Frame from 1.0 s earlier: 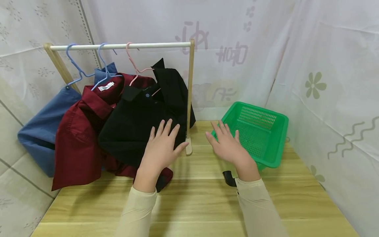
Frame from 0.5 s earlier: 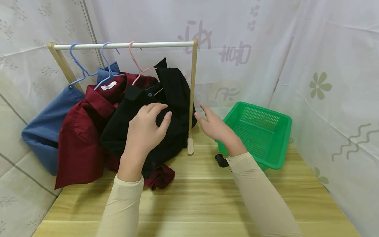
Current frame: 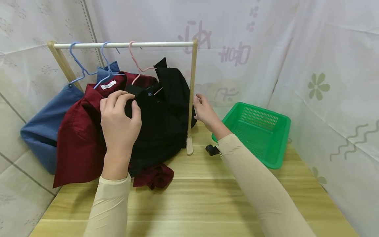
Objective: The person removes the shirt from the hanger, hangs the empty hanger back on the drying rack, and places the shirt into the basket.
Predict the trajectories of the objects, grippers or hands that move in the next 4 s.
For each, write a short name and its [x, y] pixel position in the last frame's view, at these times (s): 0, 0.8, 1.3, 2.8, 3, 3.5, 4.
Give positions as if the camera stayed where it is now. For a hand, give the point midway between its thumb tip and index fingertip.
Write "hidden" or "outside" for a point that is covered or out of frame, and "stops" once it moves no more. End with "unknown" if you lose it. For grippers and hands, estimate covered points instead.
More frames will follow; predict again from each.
black shirt: [155, 120] [153, 118] [153, 117] [133, 131] [128, 135] [123, 140] [131, 135]
pink hanger: [144, 79] [144, 79] [144, 78] [124, 89] [118, 95] [118, 109] [124, 101]
left hand: [139, 98] [127, 101] [126, 100] [91, 105] [81, 112] [76, 123] [78, 119]
right hand: [202, 94] [197, 93] [196, 94] [197, 94] [196, 94] [196, 94] [209, 88]

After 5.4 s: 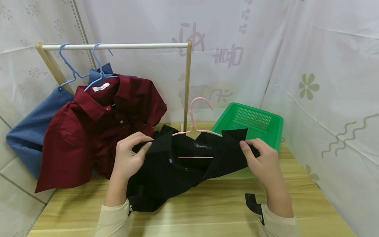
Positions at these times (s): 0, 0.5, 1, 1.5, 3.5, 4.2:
pink hanger: [194, 140] [193, 145] [195, 146] [195, 147] [194, 145] [197, 148]
left hand: [159, 142] [159, 149] [162, 150] [163, 151] [162, 150] [165, 153]
right hand: [249, 145] [243, 151] [240, 152] [232, 150] [232, 148] [229, 148]

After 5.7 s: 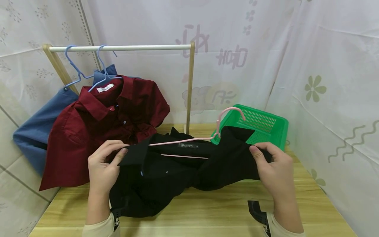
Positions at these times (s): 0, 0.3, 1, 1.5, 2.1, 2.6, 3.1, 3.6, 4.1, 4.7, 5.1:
black shirt: [182, 171] [182, 170] [184, 170] [184, 169] [184, 171] [184, 171] [184, 172] [182, 176] [183, 178] [187, 179] [187, 180]
pink hanger: [213, 142] [216, 141] [214, 140] [211, 140] [209, 140] [209, 140] [211, 138] [205, 140] [193, 149] [196, 154] [196, 157]
left hand: [132, 149] [130, 147] [132, 159] [138, 166] [127, 135] [126, 140] [132, 145] [133, 145] [158, 155] [164, 164] [163, 165]
right hand: [259, 149] [260, 148] [254, 149] [251, 149] [249, 148] [249, 147] [249, 147] [245, 148] [236, 150] [225, 152] [226, 164]

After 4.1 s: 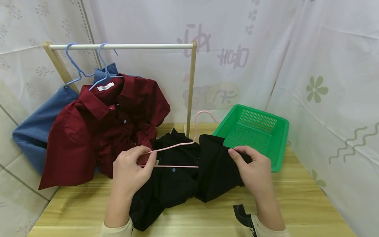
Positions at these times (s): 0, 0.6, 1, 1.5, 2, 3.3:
pink hanger: [194, 149] [198, 154] [197, 157] [195, 155] [185, 152] [160, 142]
left hand: [159, 154] [165, 164] [164, 165] [161, 162] [148, 160] [111, 162]
right hand: [238, 151] [227, 152] [228, 164] [226, 161] [229, 160] [252, 156]

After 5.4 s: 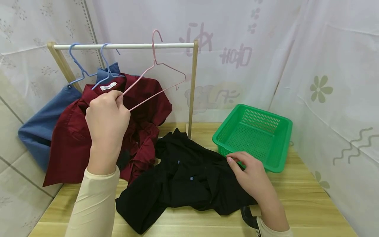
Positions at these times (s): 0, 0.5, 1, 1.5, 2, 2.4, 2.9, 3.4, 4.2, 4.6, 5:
pink hanger: [156, 72] [158, 79] [159, 81] [161, 82] [161, 79] [161, 81] stops
left hand: [126, 95] [129, 101] [131, 103] [133, 103] [133, 102] [132, 102] [134, 103] [135, 109] [162, 153] [161, 169] [166, 173]
right hand: [234, 159] [229, 155] [204, 116] [199, 98] [198, 97] [198, 98] [198, 98] [197, 98] [198, 104] [205, 147] [216, 172]

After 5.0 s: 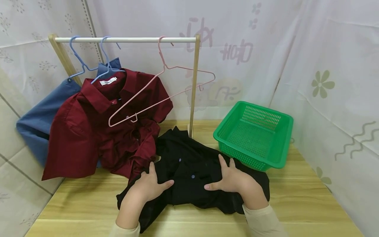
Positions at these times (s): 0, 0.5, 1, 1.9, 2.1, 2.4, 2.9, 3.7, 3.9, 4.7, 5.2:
black shirt: [191, 179] [195, 172] [195, 174] [212, 182] [216, 184] [218, 184] [208, 187] [204, 183] [201, 182] [200, 186] [205, 196]
left hand: [169, 172] [193, 165] [212, 181] unknown
right hand: [219, 171] [208, 172] [206, 180] unknown

